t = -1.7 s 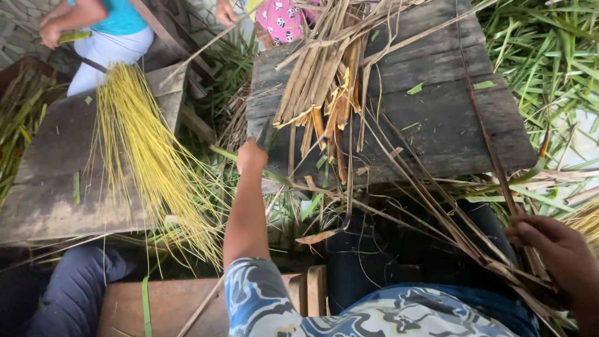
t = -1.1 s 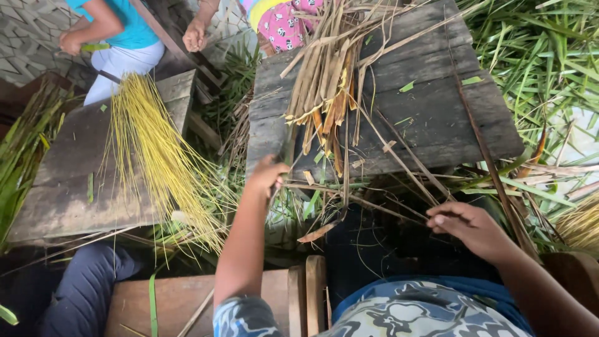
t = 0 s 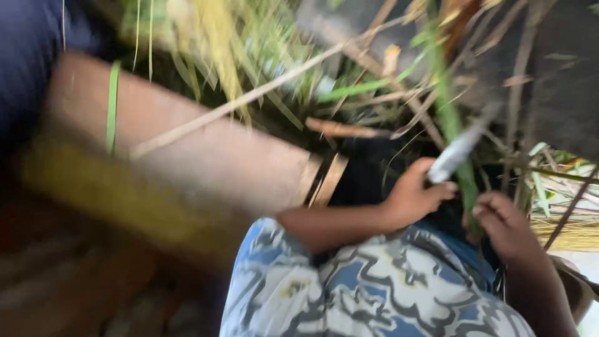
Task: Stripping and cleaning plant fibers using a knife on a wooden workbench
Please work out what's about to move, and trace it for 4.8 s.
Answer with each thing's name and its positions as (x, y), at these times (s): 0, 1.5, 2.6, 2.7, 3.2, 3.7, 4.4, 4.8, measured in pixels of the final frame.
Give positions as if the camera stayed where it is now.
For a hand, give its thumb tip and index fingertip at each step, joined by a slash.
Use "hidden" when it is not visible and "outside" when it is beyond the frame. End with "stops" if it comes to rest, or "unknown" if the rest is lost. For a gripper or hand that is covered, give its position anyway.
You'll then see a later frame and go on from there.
knife with dark handle: (444, 168) (546, 236) (514, 221) (520, 213) (521, 195) (483, 156) (489, 177) (500, 184)
long green palm leaflet with thin midrib: (445, 103) (480, 68) (453, 62) (440, 62) (461, 35) (460, 37) (481, 49) (488, 61)
left hand: (454, 187)/(444, 170) (526, 242)/(541, 234) (515, 229)/(535, 207) (515, 221)/(534, 200) (499, 203)/(523, 180) (477, 160)/(496, 145) (476, 187)/(498, 165) (478, 194)/(503, 176)
right hand: (475, 209)/(471, 214) (516, 227)/(509, 234) (522, 215)/(522, 222) (534, 211)/(525, 209) (507, 206)/(502, 213) (495, 209)/(492, 210) (491, 199)/(478, 190) (499, 198)/(485, 207)

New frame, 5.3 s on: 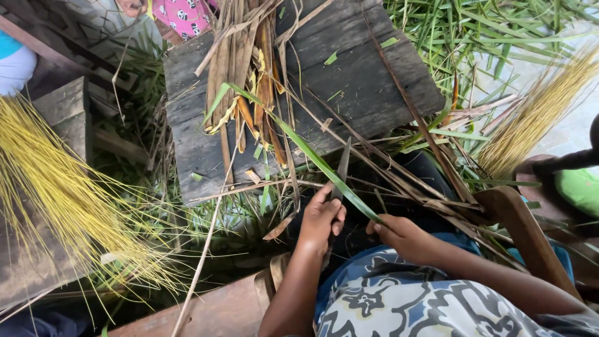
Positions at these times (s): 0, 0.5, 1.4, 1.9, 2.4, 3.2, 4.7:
knife with dark handle: (337, 192) (367, 202) (366, 203) (347, 200) (351, 203) (310, 200) (316, 194)
long green palm leaflet with thin midrib: (299, 142) (310, 139) (325, 154) (327, 166) (333, 173) (318, 186) (323, 94)
left hand: (337, 203)/(334, 181) (367, 220)/(362, 192) (363, 218)/(361, 193) (348, 210)/(345, 185) (351, 211)/(349, 187) (308, 194)/(302, 179) (322, 203)/(316, 186)
right hand: (376, 222)/(372, 235) (373, 204)/(366, 204) (370, 216)/(362, 200) (390, 213)/(390, 230) (398, 214)/(398, 224) (416, 228)/(413, 240) (385, 185)/(380, 178)

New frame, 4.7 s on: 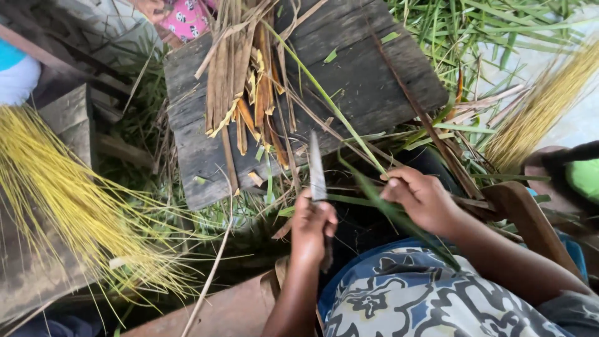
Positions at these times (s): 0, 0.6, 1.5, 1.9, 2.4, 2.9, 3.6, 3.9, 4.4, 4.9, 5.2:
knife with dark handle: (319, 195) (310, 197) (371, 216) (374, 224) (370, 209) (326, 199) (359, 202) (324, 202) (372, 210) (349, 199) (348, 201)
long green palm leaflet with thin midrib: (323, 94) (292, 183) (241, 170) (252, 196) (269, 140) (292, 169) (289, 152) (288, 175) (305, 158) (312, 174) (312, 173)
left hand: (325, 203)/(318, 186) (311, 201)/(312, 187) (366, 229)/(370, 198) (365, 235)/(374, 208) (366, 221)/(365, 194) (327, 204)/(321, 183) (358, 215)/(359, 194) (325, 202)/(323, 180) (371, 222)/(373, 201) (348, 212)/(346, 192) (348, 212)/(345, 192)
right hand: (389, 184)/(383, 176) (389, 219)/(381, 211) (375, 209)/(383, 221) (381, 217)/(387, 230) (371, 208)/(374, 222) (382, 220)/(372, 221) (376, 211)/(376, 222) (403, 217)/(402, 228) (381, 213)/(386, 218) (398, 222)/(398, 227) (392, 216)/(387, 217)

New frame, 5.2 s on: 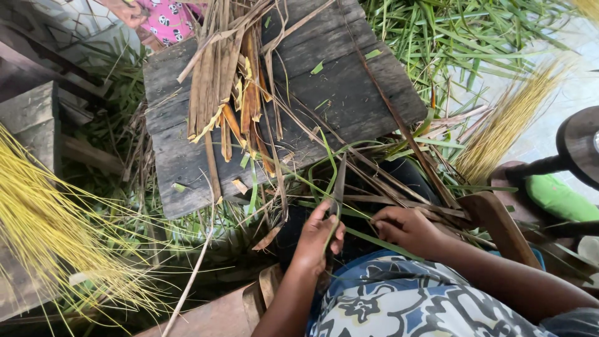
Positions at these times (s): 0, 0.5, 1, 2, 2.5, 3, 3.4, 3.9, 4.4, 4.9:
knife with dark handle: (335, 208) (317, 208) (302, 208) (241, 207) (354, 222) (324, 209) (280, 201) (290, 203) (347, 218) (326, 212)
long green palm leaflet with thin midrib: (299, 179) (300, 187) (314, 194) (377, 196) (261, 156) (262, 166) (262, 181) (274, 153) (258, 154) (254, 163)
left hand: (335, 218)/(331, 199) (318, 211)/(314, 193) (301, 204)/(297, 190) (242, 203)/(231, 190) (352, 232)/(355, 202) (325, 215)/(324, 191) (277, 204)/(270, 181) (288, 206)/(282, 183) (345, 228)/(343, 195) (327, 217)/(325, 190)
right hand: (378, 222)/(373, 222) (391, 231)/(386, 229) (438, 232)/(433, 228) (519, 163)/(512, 161) (365, 205)/(361, 211) (366, 213)/(357, 204) (397, 215)/(395, 210) (383, 195)/(379, 195) (356, 200)/(351, 198) (354, 207)/(354, 204)

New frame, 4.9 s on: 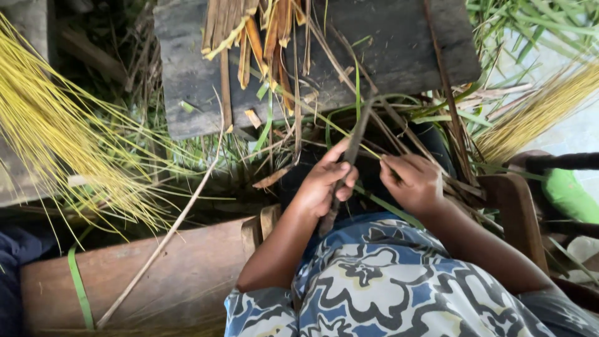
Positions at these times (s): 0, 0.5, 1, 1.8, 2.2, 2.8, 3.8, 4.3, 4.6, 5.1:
knife with dark handle: (348, 161) (327, 150) (373, 174) (340, 159) (358, 165) (346, 162) (343, 162) (351, 166) (360, 168) (334, 155)
long green palm leaflet with thin midrib: (281, 91) (259, 94) (249, 93) (283, 97) (293, 85) (296, 94) (295, 95) (292, 85) (286, 99) (298, 114)
left hand: (349, 167)/(351, 137) (327, 157)/(324, 130) (368, 185)/(375, 154) (340, 163)/(341, 140) (354, 173)/(357, 149) (345, 169)/(347, 140) (342, 167)/(345, 136) (350, 173)/(351, 142) (358, 179)/(363, 146) (330, 163)/(330, 134)
right hand: (382, 162)/(382, 159) (395, 165)/(387, 171) (382, 160)/(388, 177) (399, 182)/(391, 186) (391, 182)/(383, 182) (397, 184)/(387, 186) (397, 182)/(386, 182) (386, 173)/(380, 170) (384, 169)/(376, 166) (395, 177)/(390, 170)

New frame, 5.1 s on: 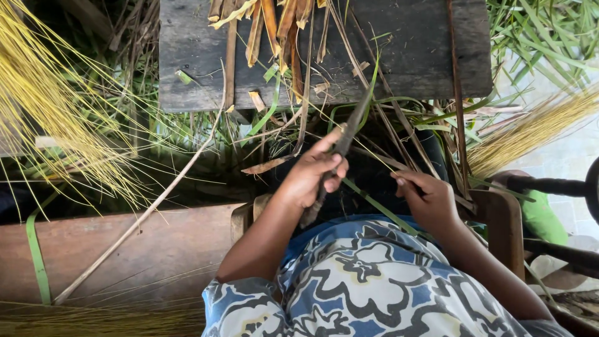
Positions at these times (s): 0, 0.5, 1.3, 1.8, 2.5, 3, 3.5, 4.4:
knife with dark handle: (341, 150) (367, 171) (349, 163) (334, 153) (353, 165) (331, 148) (344, 156) (300, 136)
long green palm leaflet with thin midrib: (309, 101) (314, 81) (310, 96) (320, 110) (313, 101) (313, 106) (319, 100) (312, 121)
left hand: (337, 158)/(340, 127) (362, 182)/(370, 149) (345, 168)/(352, 140) (335, 158)/(337, 127) (351, 173)/(357, 141) (330, 155)/(333, 124) (340, 165)/(345, 135) (304, 140)/(308, 113)
right hand: (399, 180)/(395, 172) (392, 176)/(387, 175) (398, 178)/(397, 176) (403, 186)/(403, 183) (396, 182)/(393, 176) (409, 195)/(408, 190) (399, 185)/(397, 185) (444, 225)/(441, 224)

